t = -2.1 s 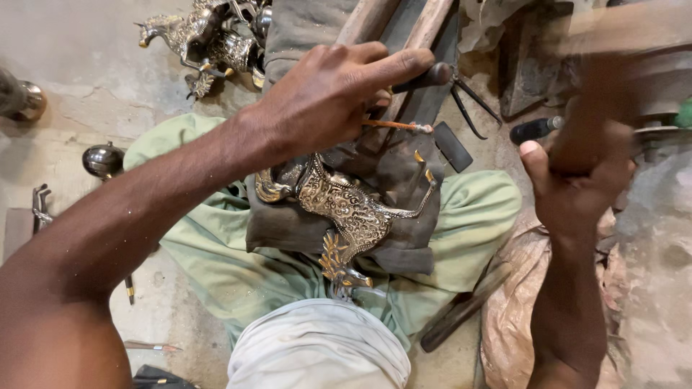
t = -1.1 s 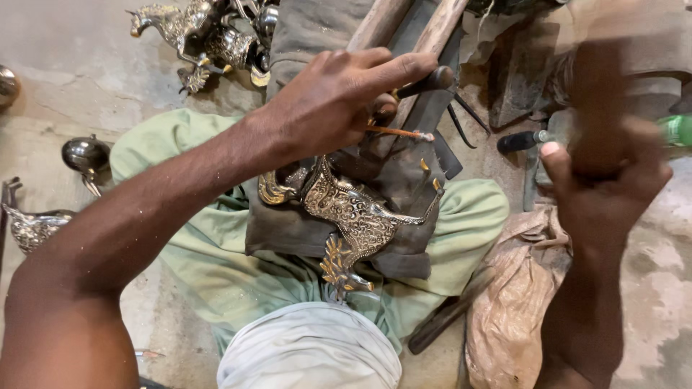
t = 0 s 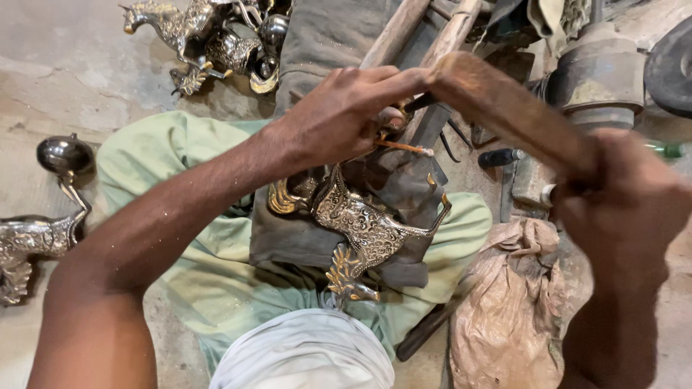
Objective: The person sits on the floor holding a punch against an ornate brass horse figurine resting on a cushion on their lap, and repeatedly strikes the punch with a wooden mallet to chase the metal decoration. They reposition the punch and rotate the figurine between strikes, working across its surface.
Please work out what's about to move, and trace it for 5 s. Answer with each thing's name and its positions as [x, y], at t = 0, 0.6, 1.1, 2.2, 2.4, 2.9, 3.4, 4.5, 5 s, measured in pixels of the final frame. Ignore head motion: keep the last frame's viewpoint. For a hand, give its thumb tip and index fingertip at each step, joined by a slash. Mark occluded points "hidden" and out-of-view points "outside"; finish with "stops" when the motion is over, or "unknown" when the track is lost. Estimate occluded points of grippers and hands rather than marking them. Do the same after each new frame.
wooden bar mallet: [546, 135] [667, 113] outside [566, 101] [548, 101] [547, 91] [534, 87] [477, 119] [451, 161]
left hand: [401, 120]/[438, 74] [381, 112]/[430, 72] [390, 112]/[425, 75] [374, 112]/[393, 83] [371, 111]/[394, 81] [376, 115]/[389, 79] [366, 114]/[376, 86] [339, 114]/[345, 80] [366, 118]/[414, 88]
right hand: [580, 155]/[587, 152] [586, 151]/[609, 153] [590, 132]/[613, 133] [584, 120]/[599, 104] [586, 125]/[612, 116] [592, 114]/[605, 78] [587, 104]/[593, 61] [540, 151]/[561, 123] [422, 196]/[458, 167]

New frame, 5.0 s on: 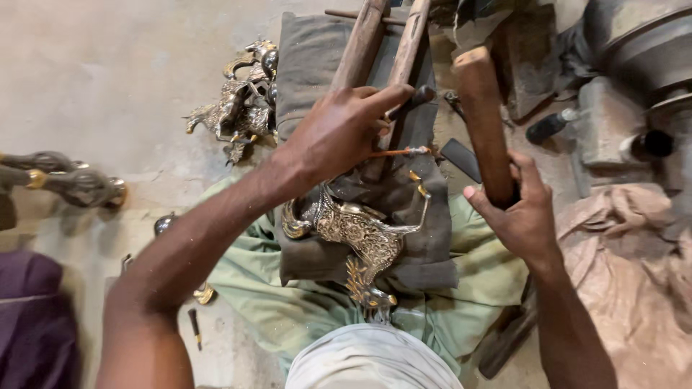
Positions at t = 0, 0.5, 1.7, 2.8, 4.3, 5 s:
wooden bar mallet: [490, 146] [477, 141] [475, 145] [508, 126] [500, 101] [505, 87]
dark metal punch: [409, 104] [385, 106] [381, 110] [384, 109] hidden hidden
left hand: [378, 133]/[411, 91] [356, 132]/[390, 92] [361, 129]/[391, 95] [351, 128]/[394, 95] [374, 128]/[381, 98] [376, 126]/[381, 98]
right hand: [468, 191]/[501, 151] [469, 178]/[499, 144] [470, 180]/[503, 140] [504, 169]/[526, 106] [542, 119]/[524, 55] [565, 120]/[516, 42]

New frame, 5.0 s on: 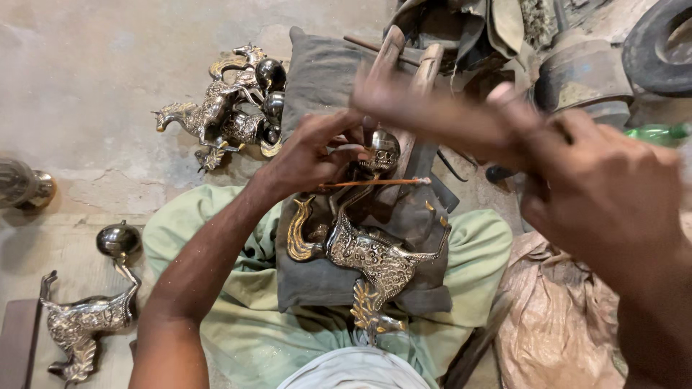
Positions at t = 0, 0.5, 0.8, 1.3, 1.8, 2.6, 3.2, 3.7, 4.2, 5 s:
wooden bar mallet: [492, 134] [484, 128] [488, 125] [471, 115] [491, 120] [376, 317] [339, 308] [352, 351] [447, 239] [460, 202]
dark metal punch: hidden hidden hidden hidden hidden [268, 189] [316, 113] [344, 96] [393, 154] [399, 149]
ornate brass horse figurine: [371, 254] [371, 254] [371, 254] [371, 254] [371, 254] [359, 246] [358, 250] [352, 256] [375, 245] [375, 245]
left hand: [366, 151]/[376, 126] [361, 150]/[371, 126] [363, 151]/[370, 118] [359, 148]/[369, 123] [357, 145]/[365, 120] [285, 209]/[271, 178] [342, 157]/[330, 109] [363, 135]/[356, 101] [371, 166]/[402, 138] [370, 157]/[407, 137]
right hand: [535, 168]/[508, 99] [531, 167]/[506, 85] [523, 155]/[491, 83] [493, 149]/[462, 68] [481, 122]/[433, 62] [380, 382]/[372, 317] [361, 386]/[311, 344] [373, 388]/[336, 361] [421, 275]/[439, 240] [457, 235]/[472, 195]

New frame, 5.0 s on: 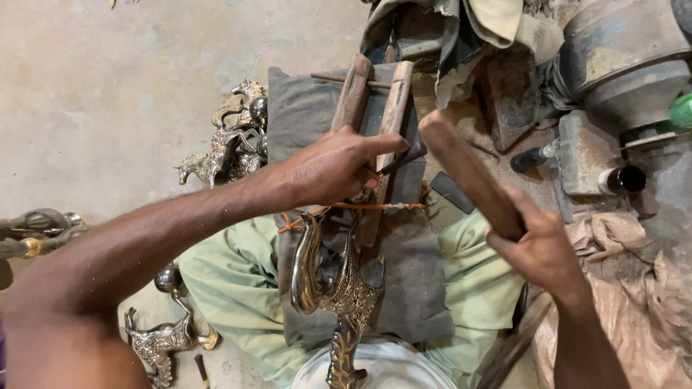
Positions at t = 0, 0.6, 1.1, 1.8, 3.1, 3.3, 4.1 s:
wooden bar mallet: [487, 194] [489, 188] [491, 167] [491, 156] [516, 90] [514, 87] [512, 67]
dark metal punch: [400, 160] [391, 163] [388, 158] [379, 157] [373, 151] [371, 151] [359, 149]
left hand: [372, 172]/[406, 146] [365, 177]/[399, 148] [360, 173]/[397, 139] [359, 177]/[384, 144] [363, 178]/[378, 134] [361, 179]/[376, 132] [358, 177]/[365, 126]
right hand: [486, 231]/[500, 185] [498, 224]/[505, 172] [501, 204]/[504, 149] [506, 188]/[505, 134] [513, 156]/[503, 107] [507, 146]/[517, 95] [520, 122]/[507, 73]

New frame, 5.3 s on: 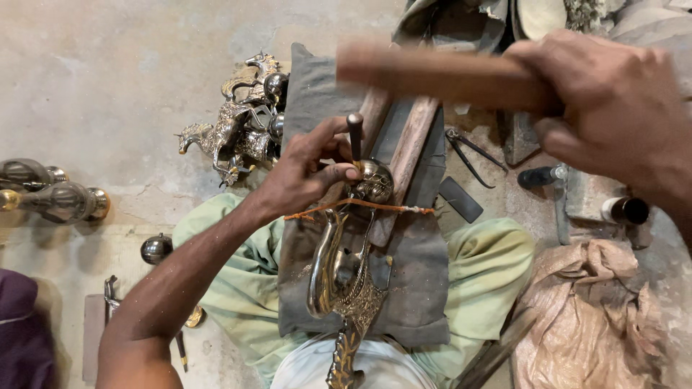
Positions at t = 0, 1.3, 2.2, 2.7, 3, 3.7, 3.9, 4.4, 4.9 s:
wooden bar mallet: [497, 82] [464, 62] [507, 141] [537, 148] [506, 162] [516, 128] [513, 122] [504, 101] [487, 95]
dark metal punch: [356, 144] [336, 150] [414, 155] [410, 158] [404, 155] [390, 147] [386, 145] [373, 141] [362, 139]
left hand: [358, 173]/[362, 123] [343, 174]/[339, 139] [389, 172]/[420, 140] [384, 173]/[419, 152] [384, 174]/[415, 142] [376, 176]/[397, 134] [372, 176]/[392, 128] [366, 173]/[381, 127] [361, 170]/[367, 132]
right hand: [532, 110]/[521, 60] [513, 106]/[505, 68] [494, 181]/[515, 144] [508, 192]/[525, 165] [520, 187]/[530, 158] [524, 168]/[545, 124] [525, 161]/[542, 123] [533, 146]/[534, 109] [511, 125]/[505, 78]

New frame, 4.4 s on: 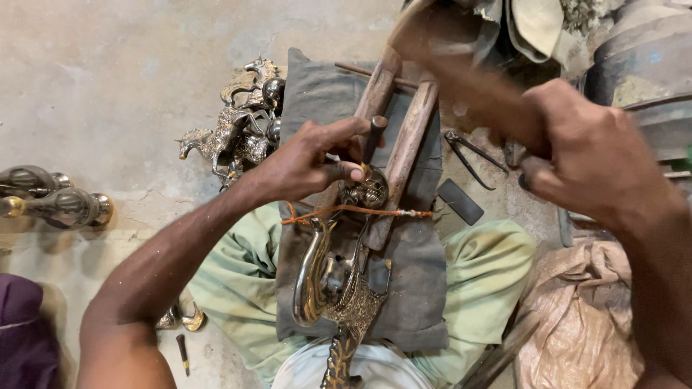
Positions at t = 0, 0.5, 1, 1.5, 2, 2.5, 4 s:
wooden bar mallet: [503, 103] [485, 97] [466, 80] [494, 71] [483, 46] [446, 52] [445, 131]
dark metal punch: [371, 144] [361, 143] [347, 142] [338, 143] [333, 143] [327, 147] [323, 146]
ornate brass horse figurine: [355, 303] [355, 303] [355, 303] [355, 303] [355, 303] [355, 303] [339, 280]
left hand: [365, 176]/[379, 130] [360, 174]/[365, 136] [352, 173]/[354, 136] [344, 172]/[344, 132] [343, 172]/[340, 133] [342, 172]/[337, 134] [348, 193]/[341, 159]
right hand: [533, 148]/[533, 110] [510, 127]/[503, 79] [497, 116]/[496, 75] [494, 84]/[479, 54] [469, 83]/[446, 31] [468, 74]/[442, 37] [456, 166]/[463, 132]

